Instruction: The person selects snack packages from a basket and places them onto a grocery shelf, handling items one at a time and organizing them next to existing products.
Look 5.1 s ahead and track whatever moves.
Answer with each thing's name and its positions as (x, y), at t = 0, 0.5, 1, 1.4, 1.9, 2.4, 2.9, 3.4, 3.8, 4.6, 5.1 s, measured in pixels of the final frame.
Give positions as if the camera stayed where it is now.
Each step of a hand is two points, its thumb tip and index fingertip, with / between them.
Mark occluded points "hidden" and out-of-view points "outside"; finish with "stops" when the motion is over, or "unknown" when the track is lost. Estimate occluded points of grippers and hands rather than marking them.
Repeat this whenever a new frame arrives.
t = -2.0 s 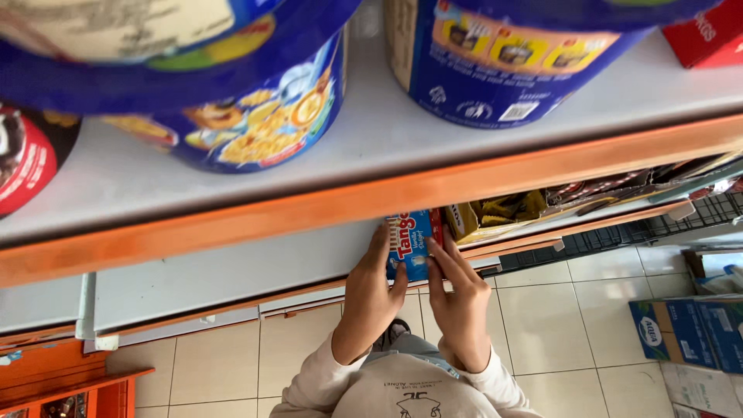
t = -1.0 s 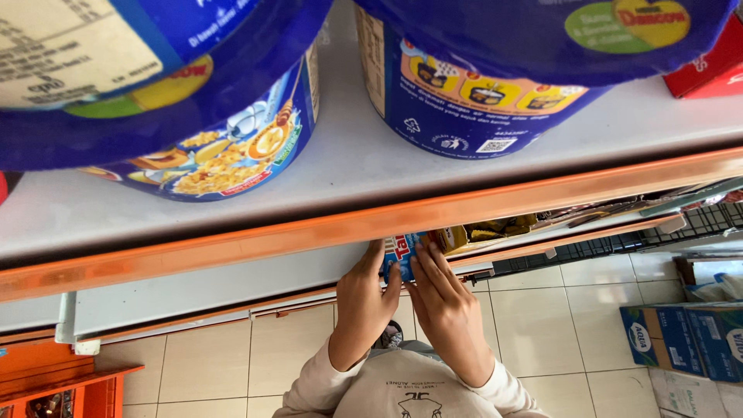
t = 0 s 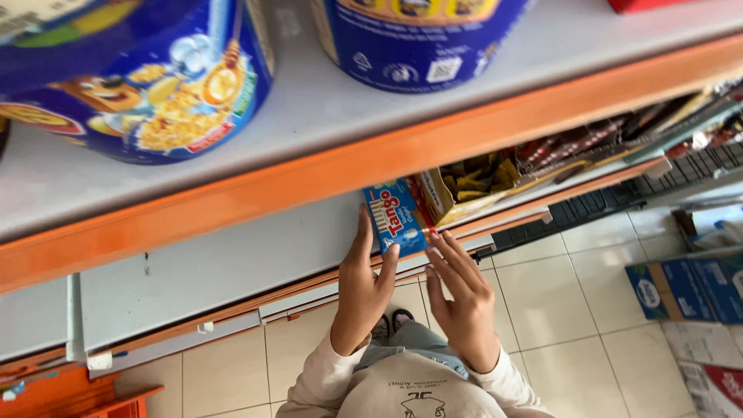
left hand: (396, 247)/(365, 209) (398, 296)/(421, 234) (514, 287)/(547, 254) (653, 304)/(677, 288) outside outside outside outside outside outside outside
right hand: (430, 269)/(423, 250) (472, 272)/(475, 247) (589, 310)/(581, 279) outside/(733, 330) outside outside outside outside outside outside outside

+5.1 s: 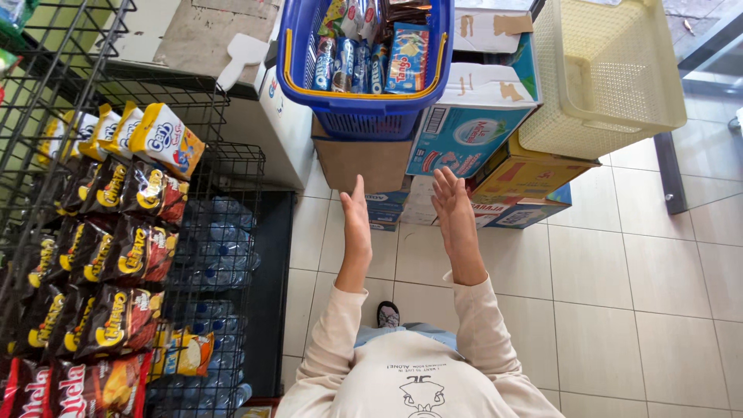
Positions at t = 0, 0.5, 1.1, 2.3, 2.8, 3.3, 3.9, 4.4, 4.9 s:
left hand: (341, 198)/(357, 176) (358, 171)/(372, 149) (362, 82)/(380, 68) outside/(398, 26) outside/(396, 29) (410, 3)/(396, 27) (400, 8)/(395, 20) (393, 31)/(390, 20) (389, 24)/(386, 6)
right hand: (463, 183)/(445, 169) (478, 158)/(455, 147) (479, 84)/(452, 73) outside outside outside/(426, 5) (395, 3)/(418, 9) (404, 7)/(419, 12) (408, 24)/(422, 15)

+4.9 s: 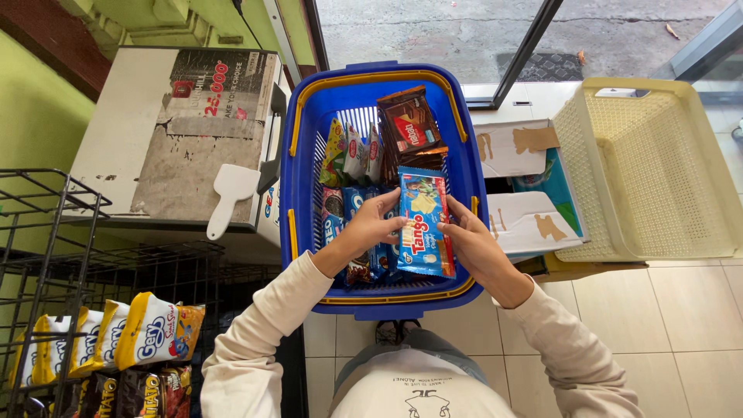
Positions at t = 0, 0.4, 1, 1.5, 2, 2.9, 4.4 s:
blue Tango wafer pack: (424, 223) (413, 231) (402, 272) (396, 335) outside outside outside
left hand: (409, 222)/(398, 185) (392, 235)/(380, 192) (380, 274)/(358, 235) (374, 339)/(343, 306) outside/(311, 411) outside outside
right hand: (436, 234)/(446, 201) (436, 245)/(437, 199) (430, 277)/(419, 229) (425, 326)/(400, 279) (391, 394)/(355, 353) outside outside

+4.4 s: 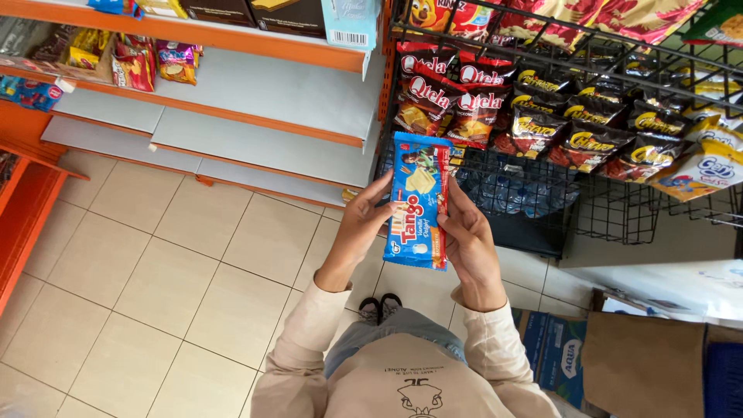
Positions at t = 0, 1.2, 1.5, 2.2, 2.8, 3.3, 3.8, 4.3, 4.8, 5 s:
blue Tango wafer pack: (419, 201) (290, 180) (241, 180) (210, 149) (210, 117) (157, 101) (77, 85) (50, 54) outside outside
left hand: (394, 205)/(391, 171) (270, 184)/(270, 154) (224, 184)/(225, 154) (194, 154)/(200, 129) (192, 128)/(195, 105) (147, 116)/(149, 94) (67, 103)/(68, 80) (37, 98)/(33, 56) (39, 54)/(31, 1) (61, 48)/outside
right hand: (442, 216)/(446, 180) (313, 193)/(320, 158) (265, 192)/(277, 159) (234, 157)/(242, 126) (237, 123)/(240, 95) (180, 113)/(186, 80) (113, 111)/(124, 84) (94, 90)/(106, 67) (46, 35)/outside (48, 33)/outside

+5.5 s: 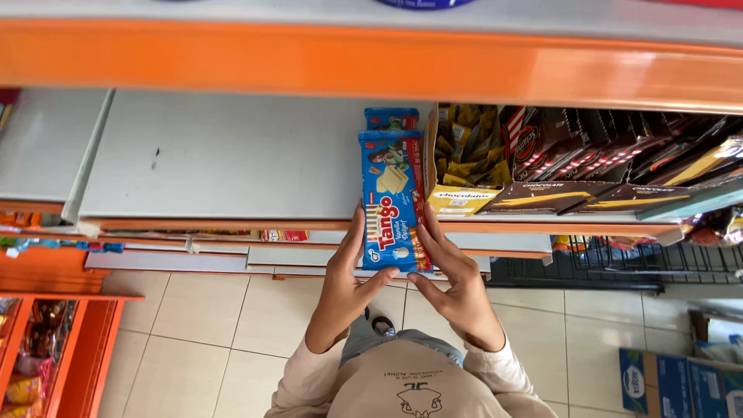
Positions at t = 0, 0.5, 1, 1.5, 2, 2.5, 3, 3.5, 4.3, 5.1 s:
blue Tango wafer pack: (394, 201) (376, 182) (373, 182) (374, 189) (375, 186) (388, 163) (388, 163) (392, 168) (378, 161) (415, 190)
left hand: (399, 274)/(361, 210) (375, 238)/(354, 180) (373, 227)/(353, 170) (371, 231)/(358, 179) (369, 231)/(357, 177) (357, 210)/(349, 157) (391, 199)/(354, 152) (363, 177)/(361, 150) (342, 177)/(359, 142) (440, 299)/(437, 222)
right hand: (409, 281)/(417, 226) (399, 241)/(391, 218) (393, 222)/(385, 201) (390, 219)/(390, 200) (396, 220)/(390, 200) (451, 246)/(465, 228) (591, 327)/(592, 305) (605, 341)/(611, 319) (454, 257)/(461, 229) (591, 377)/(596, 344)

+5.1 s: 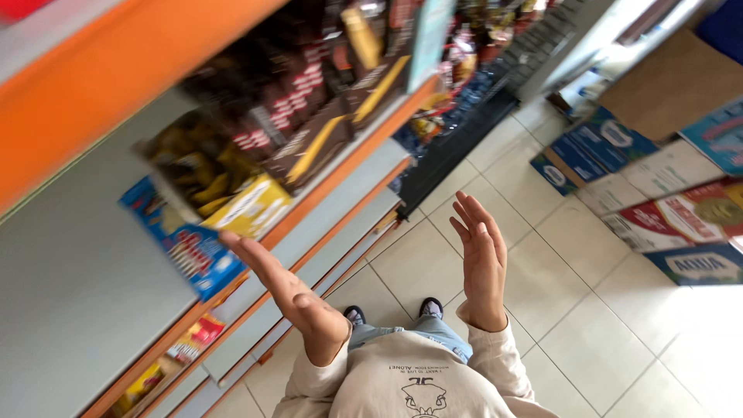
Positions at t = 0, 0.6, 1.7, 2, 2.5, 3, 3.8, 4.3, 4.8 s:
left hand: (295, 300)/(241, 242) (567, 210)/(553, 154) (732, 114)/(740, 109) outside outside outside outside outside outside
right hand: (480, 226)/(467, 200) (702, 247)/(683, 213) outside outside outside outside outside outside outside

